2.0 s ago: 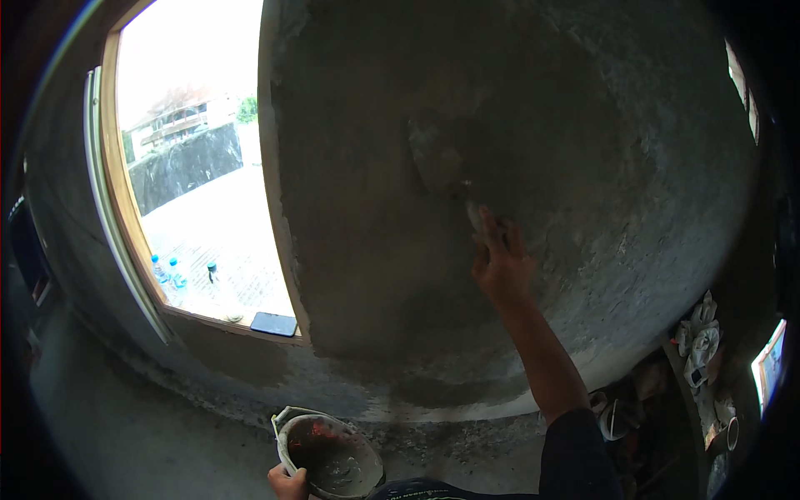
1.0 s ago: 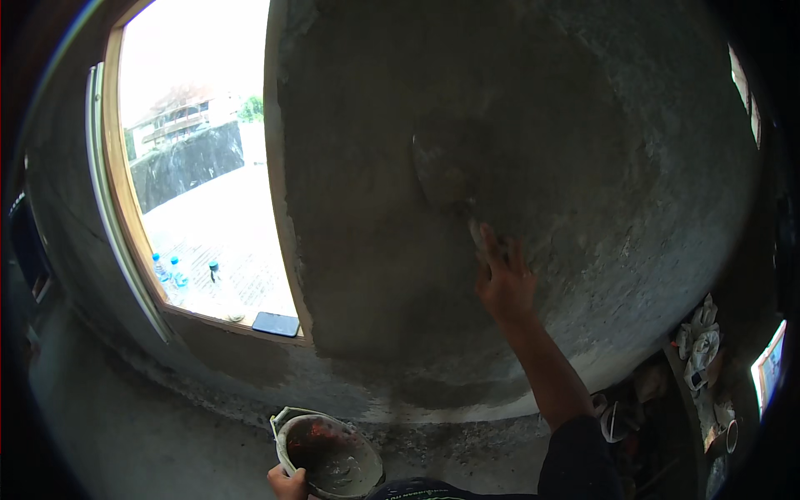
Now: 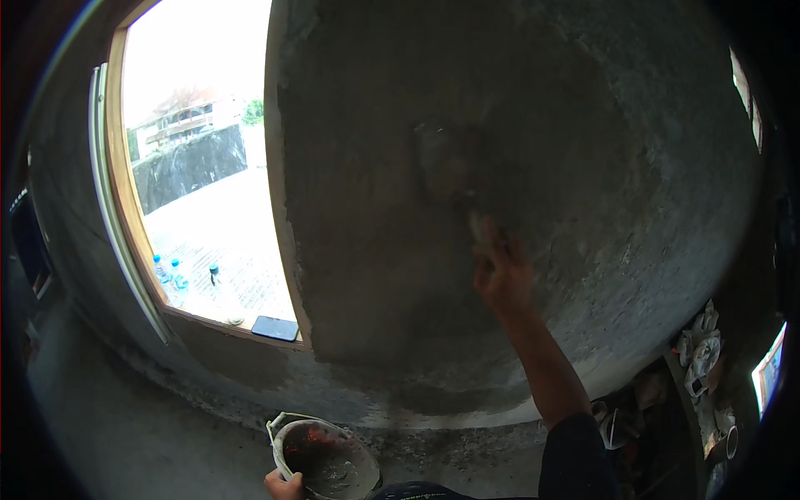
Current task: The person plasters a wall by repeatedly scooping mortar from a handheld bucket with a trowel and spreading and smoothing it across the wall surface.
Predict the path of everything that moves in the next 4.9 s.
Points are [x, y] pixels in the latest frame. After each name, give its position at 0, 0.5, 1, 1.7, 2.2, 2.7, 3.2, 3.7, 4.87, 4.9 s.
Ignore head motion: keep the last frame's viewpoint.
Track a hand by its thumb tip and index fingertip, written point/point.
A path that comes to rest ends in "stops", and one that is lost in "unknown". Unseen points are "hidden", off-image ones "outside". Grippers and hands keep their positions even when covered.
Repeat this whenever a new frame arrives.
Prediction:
pointed steel trowel: [455, 182] [430, 205] [426, 215] [476, 175] [459, 296] [467, 398] [452, 450] [477, 477] [482, 423] [486, 417]
mortar-coated orange bucket: [326, 461] [326, 464] [318, 464] [300, 452] [296, 451] [338, 447] [383, 457] [371, 459] [406, 454] [407, 453]
left hand: [294, 477]/[295, 477] [294, 480]/[295, 481] [289, 480]/[290, 481] [267, 465]/[267, 466] [261, 458]/[261, 459] [306, 457]/[305, 459] [355, 478]/[356, 480] [337, 481]/[337, 477] [375, 466]/[375, 466] [374, 466]/[375, 466]
right hand: [482, 257]/[488, 224] [477, 263]/[476, 233] [476, 268]/[474, 236] [496, 253]/[505, 221] [478, 355]/[488, 332] [492, 436]/[498, 415] [482, 459]/[485, 470] [501, 476]/[512, 480] [520, 423]/[511, 423] [524, 420]/[515, 421]

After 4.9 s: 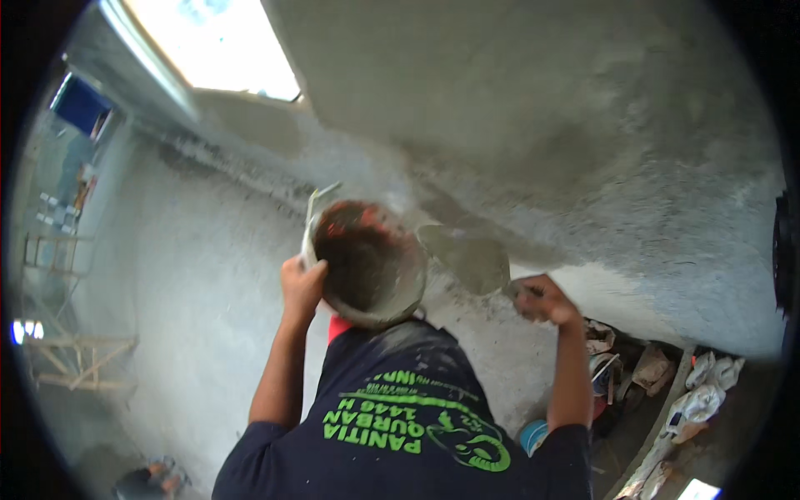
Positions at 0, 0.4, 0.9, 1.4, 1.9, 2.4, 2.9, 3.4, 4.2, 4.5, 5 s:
pointed steel trowel: [480, 266] [632, 238] [633, 203] [482, 299] [692, 162] [470, 326] [414, 271] [386, 288] [343, 294] [505, 258] [459, 406]
mortar-coated orange bucket: [368, 264] [364, 263] [355, 263] [341, 257] [320, 250] [307, 248] [300, 234] [298, 224] [304, 227] [310, 235] [314, 262]
left hand: [322, 265]/[326, 266] [316, 263]/[317, 264] [307, 263]/[309, 262] [297, 263]/[299, 264] [280, 256]/[282, 253] [267, 255]/[269, 253] [264, 237]/[264, 241] [261, 220]/[264, 224] [272, 212]/[273, 215] [272, 232]/[273, 234] [273, 254]/[273, 258]
right hand: [517, 301]/[510, 294] [598, 292]/[602, 272] [606, 238]/[627, 233] [479, 331]/[488, 330] [644, 215]/[656, 213] [465, 337]/[464, 348] [447, 308]/[456, 294] [421, 305]/[428, 288] [394, 300]/[386, 318] [517, 324]/[501, 308] [457, 410]/[461, 414]

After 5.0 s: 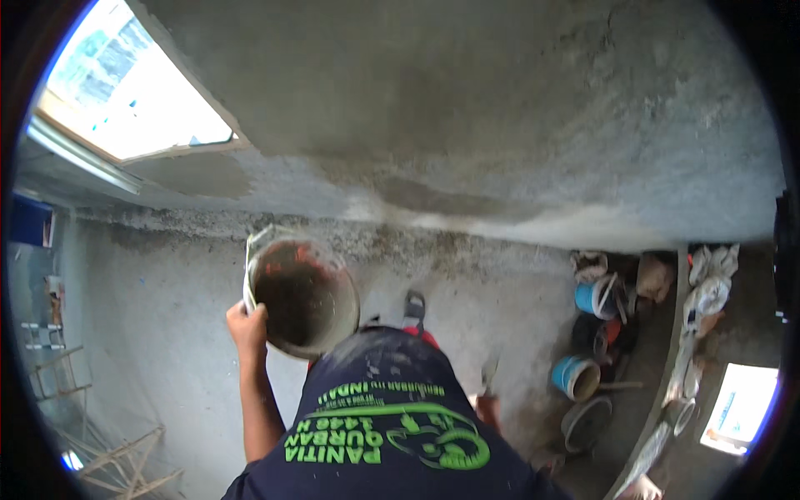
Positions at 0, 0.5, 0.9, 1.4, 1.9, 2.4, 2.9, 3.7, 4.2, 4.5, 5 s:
pointed steel trowel: [489, 376] [561, 281] [674, 227] [532, 237] [498, 252] [446, 273] [324, 281] [327, 291] [361, 272] [399, 266] [588, 178]
mortar-coated orange bucket: [304, 297] [318, 288] [343, 300] [341, 311] [347, 302] [326, 282] [287, 287] [294, 290] [322, 292] [347, 299] [342, 281]
left hand: [261, 306]/[262, 310] [275, 302]/[275, 305] [298, 314]/[298, 316] [296, 326]/[296, 324] [306, 309]/[308, 309] [282, 290]/[284, 293] [251, 292]/[248, 295] [265, 292]/[258, 297] [283, 298]/[273, 307] [304, 307]/[301, 310] [291, 295]/[293, 295]
right hand: [488, 380]/[493, 383] [545, 333]/[534, 326] [666, 262]/[650, 250] [530, 260]/[527, 264] [460, 410]/[462, 404] [479, 302]/[491, 283] [365, 290]/[370, 266] [367, 295]/[373, 273] [413, 272]/[413, 282] [451, 272]/[444, 284] [601, 246]/[557, 217]

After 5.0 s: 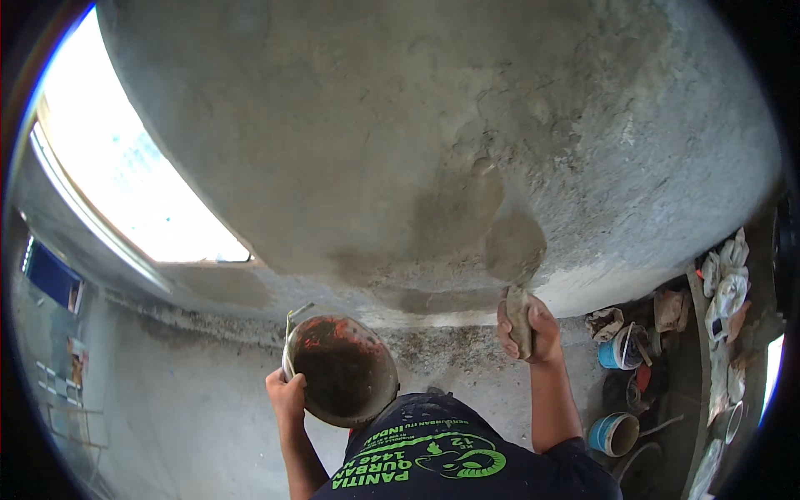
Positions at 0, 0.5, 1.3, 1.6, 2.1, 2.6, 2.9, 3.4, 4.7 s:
pointed steel trowel: [515, 252] [492, 180] [467, 144] [459, 199] [505, 273] [451, 374] [417, 393] [364, 404] [387, 405]
mortar-coated orange bucket: [341, 370] [322, 366] [312, 377] [314, 377] [320, 379] [341, 390] [356, 393] [335, 409] [339, 409]
left hand: [300, 380]/[302, 380] [283, 376]/[285, 374] [275, 391]/[276, 389] [275, 390]/[278, 387] [280, 392]/[284, 386] [299, 402]/[302, 401] [316, 403]/[317, 404] [305, 406]/[305, 401] [311, 392]/[314, 403]
right hand: [536, 307]/[499, 293] [497, 247]/[518, 218] [483, 219]/[490, 190] [481, 256]/[487, 228] [503, 315]/[515, 297] [467, 395]/[469, 390] [449, 402]/[449, 379] [390, 425]/[399, 411] [426, 420]/[421, 430]

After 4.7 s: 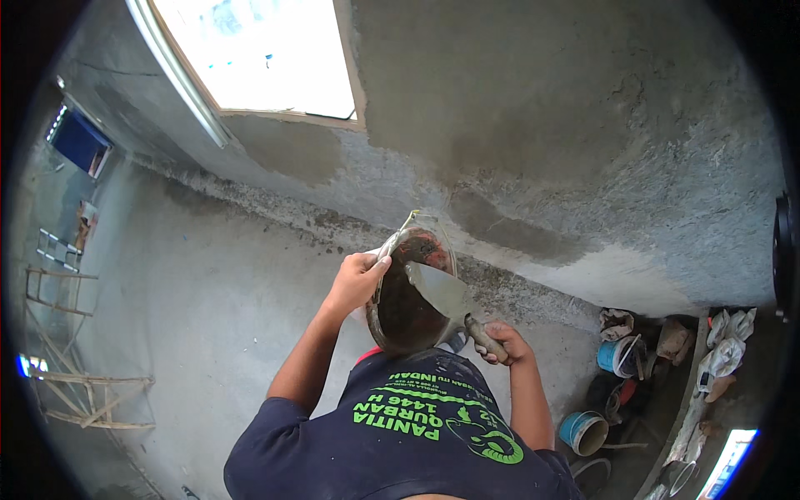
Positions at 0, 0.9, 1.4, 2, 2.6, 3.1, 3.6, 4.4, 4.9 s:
pointed steel trowel: [451, 302] [645, 156] [616, 95] [575, 107] [592, 174] [585, 125] [608, 92] [590, 188] [610, 167]
mortar-coated orange bucket: [410, 290] [446, 250] [417, 236] [408, 241] [405, 246] [408, 247] [408, 246] [405, 244] [412, 246]
left hand: [387, 264]/[382, 278] [415, 232]/[407, 243] [384, 221]/[382, 226] [371, 229]/[373, 229] [369, 235]/[370, 236] [373, 237]/[375, 237] [372, 236]/[374, 237] [367, 238]/[370, 236] [375, 237]/[374, 240]
right hand: [486, 328]/[475, 339] [651, 219]/[625, 204] [611, 156]/[629, 136] [588, 163]/[599, 138] [583, 217]/[600, 200] [594, 182]/[606, 159] [615, 163]/[625, 134] [589, 230]/[603, 211] [604, 210]/[616, 193]

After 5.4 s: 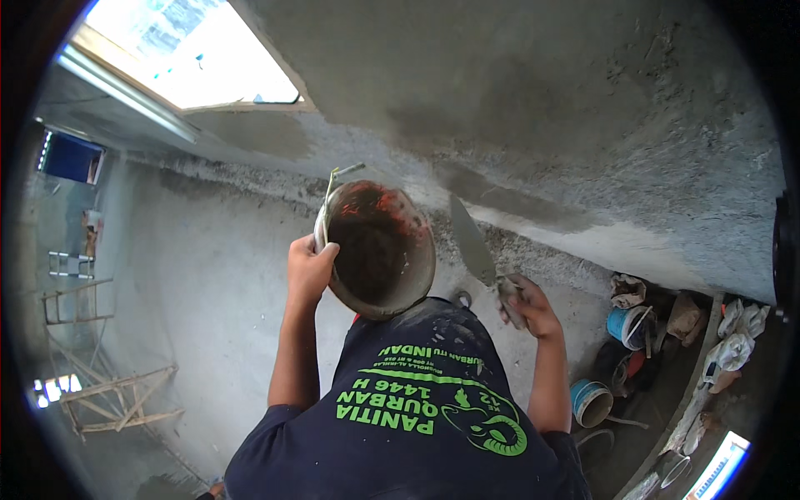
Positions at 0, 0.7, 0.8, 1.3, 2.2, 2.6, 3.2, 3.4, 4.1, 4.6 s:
pointed steel trowel: [481, 259] [501, 298] [503, 277] [414, 252] [414, 257] [454, 240] [681, 135] [644, 102] [605, 115] [654, 150]
mortar-coated orange bucket: [375, 250] [372, 254] [372, 255] [380, 253] [384, 240] [391, 236] [396, 236] [395, 239] [387, 245] [385, 250]
left hand: [333, 248]/[335, 252] [329, 263]/[336, 260] [331, 264]/[337, 264] [341, 257]/[346, 260] [364, 233]/[350, 260] [359, 222]/[348, 246] [351, 220]/[346, 244] [349, 223]/[345, 246] [339, 231]/[341, 250] [337, 236]/[342, 253]
right hand: [507, 295]/[504, 280] [521, 314]/[526, 321] [528, 300]/[536, 293] [452, 261]/[459, 255] [460, 250]/[466, 266] [497, 259]/[484, 273] [662, 216]/[672, 187] [638, 180]/[667, 165] [621, 182]/[636, 159] [635, 203]/[653, 192]

